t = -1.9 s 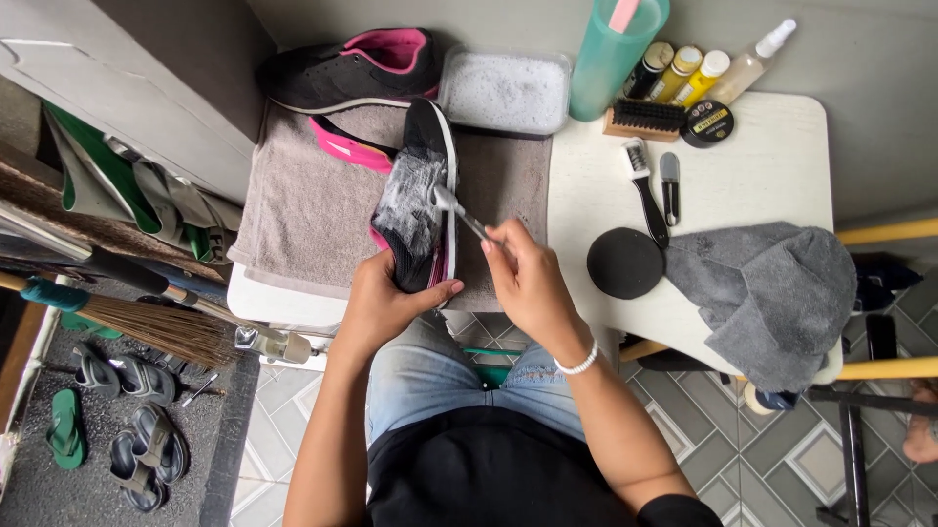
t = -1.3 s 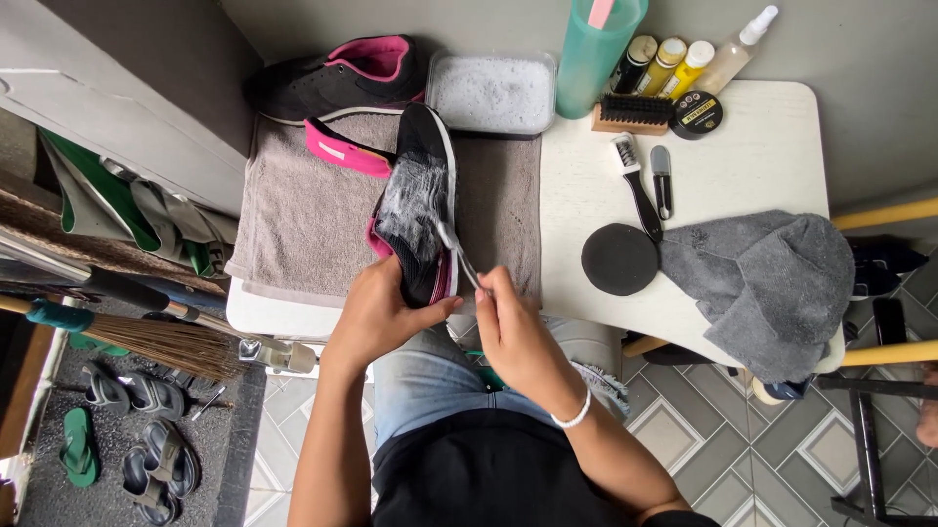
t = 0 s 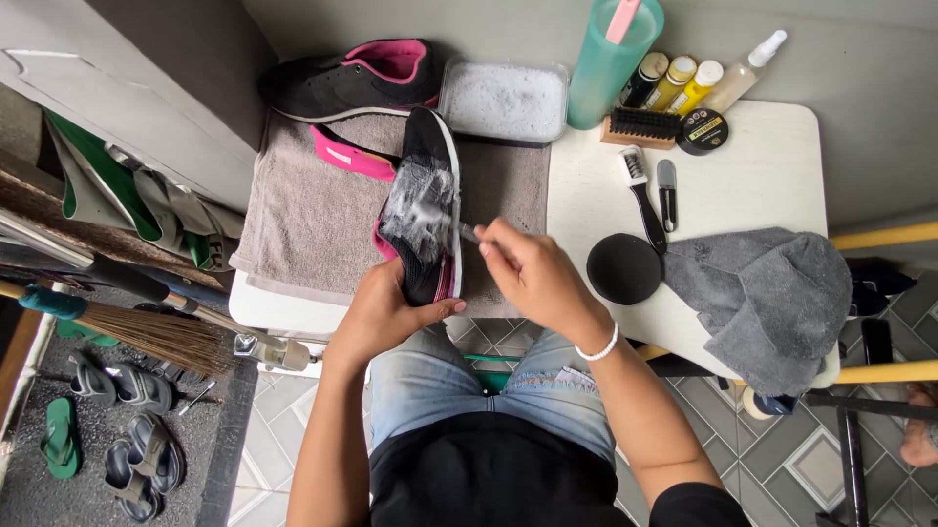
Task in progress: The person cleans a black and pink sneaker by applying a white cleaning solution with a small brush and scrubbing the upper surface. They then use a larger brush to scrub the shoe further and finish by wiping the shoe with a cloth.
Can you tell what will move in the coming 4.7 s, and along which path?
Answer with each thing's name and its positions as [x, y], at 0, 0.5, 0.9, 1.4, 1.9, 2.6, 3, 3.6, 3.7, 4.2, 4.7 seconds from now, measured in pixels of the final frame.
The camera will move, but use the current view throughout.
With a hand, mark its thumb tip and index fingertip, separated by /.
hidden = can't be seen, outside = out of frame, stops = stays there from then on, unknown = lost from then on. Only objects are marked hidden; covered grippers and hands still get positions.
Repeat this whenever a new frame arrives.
black and pink sneaker with loose tongue: [424, 205] [424, 203] [420, 208] [420, 245] [410, 199] [424, 191] [426, 188] [423, 187] [419, 186] [413, 186] [408, 188]
clear-handled toothbrush: [460, 230] [448, 195] [442, 206] [442, 240] [439, 216] [446, 178] [453, 161] [451, 206] [464, 174] [453, 202] [437, 224]
left hand: [453, 308]/[424, 292] [449, 310]/[419, 294] [452, 320]/[416, 299] [450, 332]/[405, 326] [445, 289]/[403, 296] [458, 276]/[415, 280] [462, 275]/[419, 281] [456, 273]/[415, 281] [457, 273]/[414, 281] [450, 275]/[407, 284] [446, 282]/[403, 284]
right hand: [489, 251]/[482, 260] [486, 216]/[479, 219] [474, 232]/[468, 238] [469, 257]/[473, 261] [479, 238]/[472, 243] [485, 190]/[476, 192] [490, 176]/[482, 175] [489, 218]/[482, 221] [501, 197]/[494, 198] [484, 227]/[476, 229] [478, 240]/[471, 242]

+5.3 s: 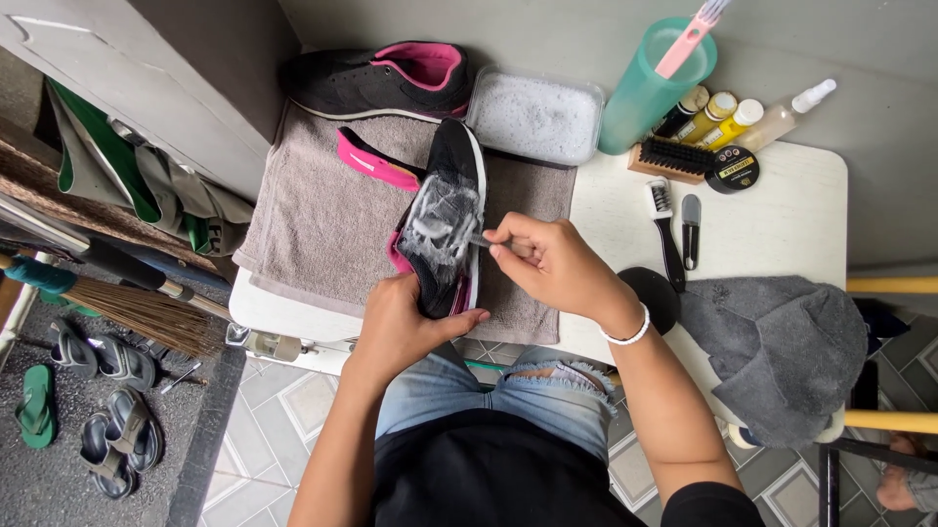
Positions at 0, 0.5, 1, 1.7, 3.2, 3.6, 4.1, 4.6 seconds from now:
clear-handled toothbrush: [463, 236] [471, 214] [494, 230] [469, 281] [467, 211] [472, 236] [456, 253] [459, 240]
right hand: [500, 252]/[494, 254] [508, 231]/[501, 235] [525, 255]/[516, 250] [505, 304]/[497, 308] [504, 232]/[496, 233] [502, 257]/[496, 262] [494, 269]/[476, 257] [495, 248]/[480, 249]

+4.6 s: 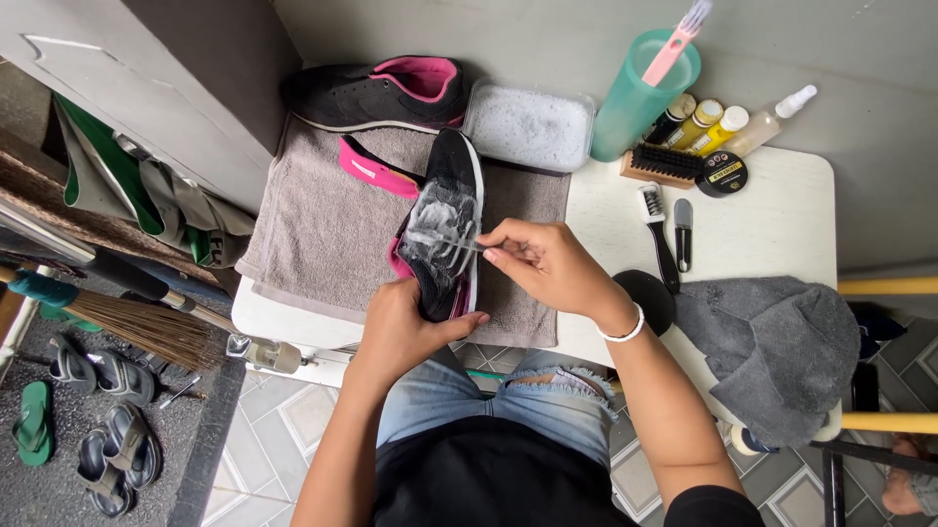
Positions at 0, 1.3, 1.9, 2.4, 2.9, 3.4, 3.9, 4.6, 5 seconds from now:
clear-handled toothbrush: [456, 242] [482, 259] [481, 272] [466, 274] [464, 266] [467, 228] [470, 200] [580, 168] [575, 184]
right hand: [491, 249]/[477, 250] [517, 275]/[507, 277] [520, 296]/[511, 304] [499, 299]/[498, 309] [501, 284]/[493, 294] [505, 246]/[496, 255] [508, 218]/[505, 224] [601, 204]/[597, 188] [588, 229]/[585, 214]

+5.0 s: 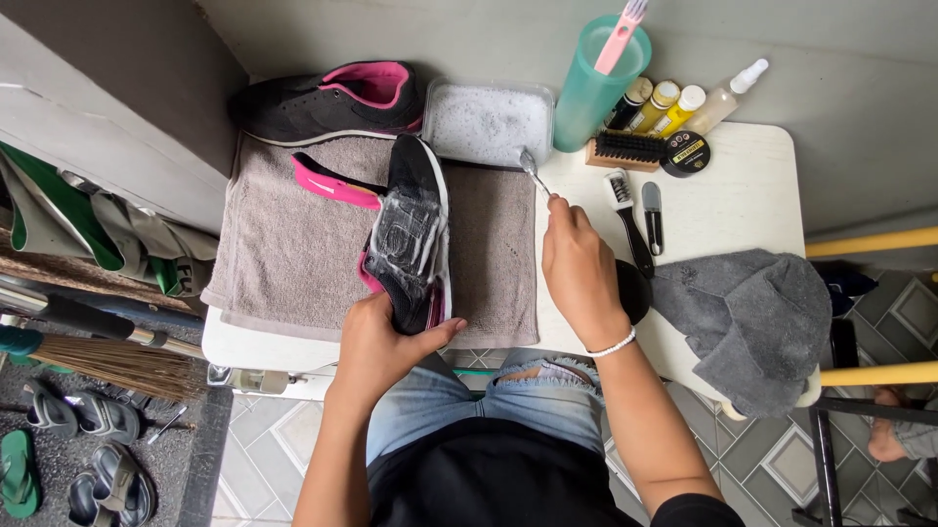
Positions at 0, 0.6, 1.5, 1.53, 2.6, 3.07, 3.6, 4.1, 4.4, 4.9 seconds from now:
clear-handled toothbrush: [538, 177] [567, 172] [573, 182] [573, 181] [520, 202] [495, 207] [462, 212] [457, 257] [465, 283] [469, 225]
right hand: [556, 222]/[552, 207] [606, 205]/[586, 186] [615, 205]/[598, 191] [610, 204]/[596, 188] [535, 242]/[533, 235] [514, 232]/[518, 224] [496, 233]/[490, 233] [487, 286]/[492, 296] [490, 314]/[491, 325] [501, 256]/[500, 261]

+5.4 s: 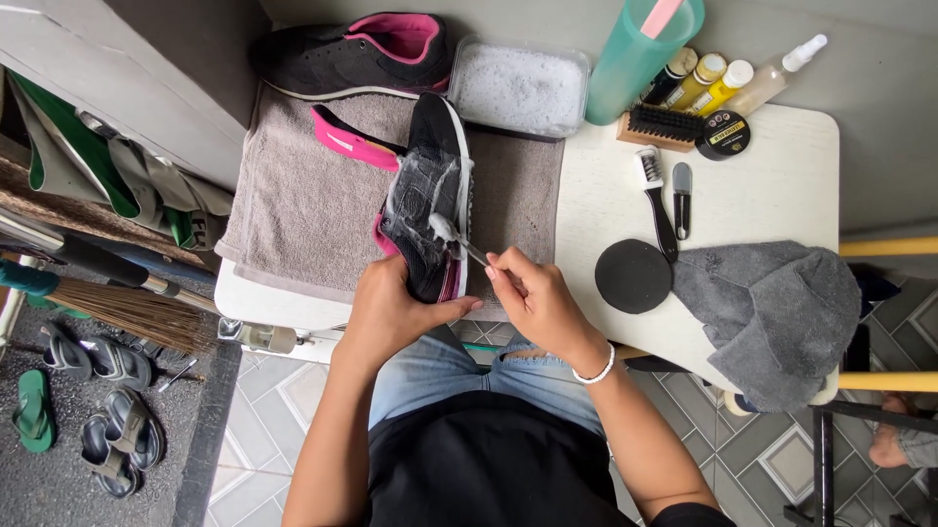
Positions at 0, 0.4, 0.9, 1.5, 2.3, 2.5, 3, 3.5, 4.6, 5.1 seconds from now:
black and pink sneaker with loose tongue: [429, 196] [431, 200] [427, 198] [431, 201] [428, 201] [427, 201] [428, 201] [427, 200] [450, 200] [458, 201]
clear-handled toothbrush: [465, 244] [486, 221] [446, 250] [527, 130] [519, 134] [519, 149] [512, 127] [501, 157] [472, 167] [476, 212]
left hand: [469, 310]/[424, 294] [460, 309]/[416, 296] [467, 309]/[422, 295] [462, 309]/[418, 298] [463, 308]/[419, 298] [461, 309]/[417, 298] [461, 309]/[417, 298] [462, 308]/[418, 298] [490, 297]/[446, 276] [492, 300]/[452, 279]
right hand: [495, 272]/[498, 284] [518, 253]/[512, 259] [485, 276]/[486, 287] [547, 176]/[538, 160] [542, 188]/[532, 156] [544, 204]/[527, 174] [538, 177]/[526, 155] [528, 195]/[519, 193] [518, 181]/[515, 188] [517, 217]/[515, 229]

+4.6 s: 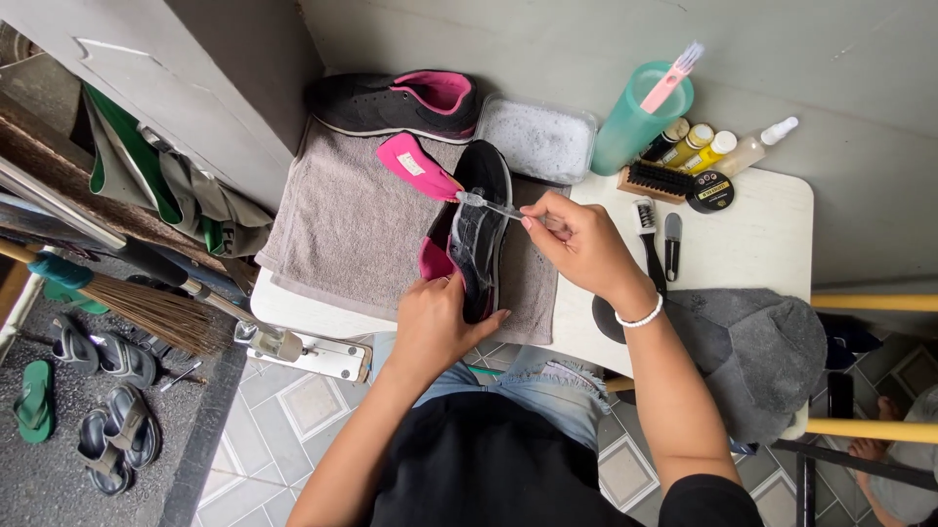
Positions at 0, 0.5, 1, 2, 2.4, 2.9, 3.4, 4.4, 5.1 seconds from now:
black and pink sneaker with loose tongue: [472, 231] [479, 232] [464, 229] [441, 226] stops
clear-handled toothbrush: [495, 206] [496, 244] [502, 219] [521, 203] [595, 198] [602, 194] [619, 192] [514, 181] [600, 195]
left hand: [500, 318]/[463, 297] [502, 321]/[468, 300] [489, 317]/[449, 304] [479, 309]/[439, 298] stops
right hand: [533, 221]/[531, 226] [531, 251]/[528, 261] [526, 240]/[520, 244] [534, 238]/[532, 234] [609, 227]/[601, 224] [629, 220]/[612, 219] [630, 220]/[628, 213] [527, 209]/[524, 205] [615, 218]/[615, 208]

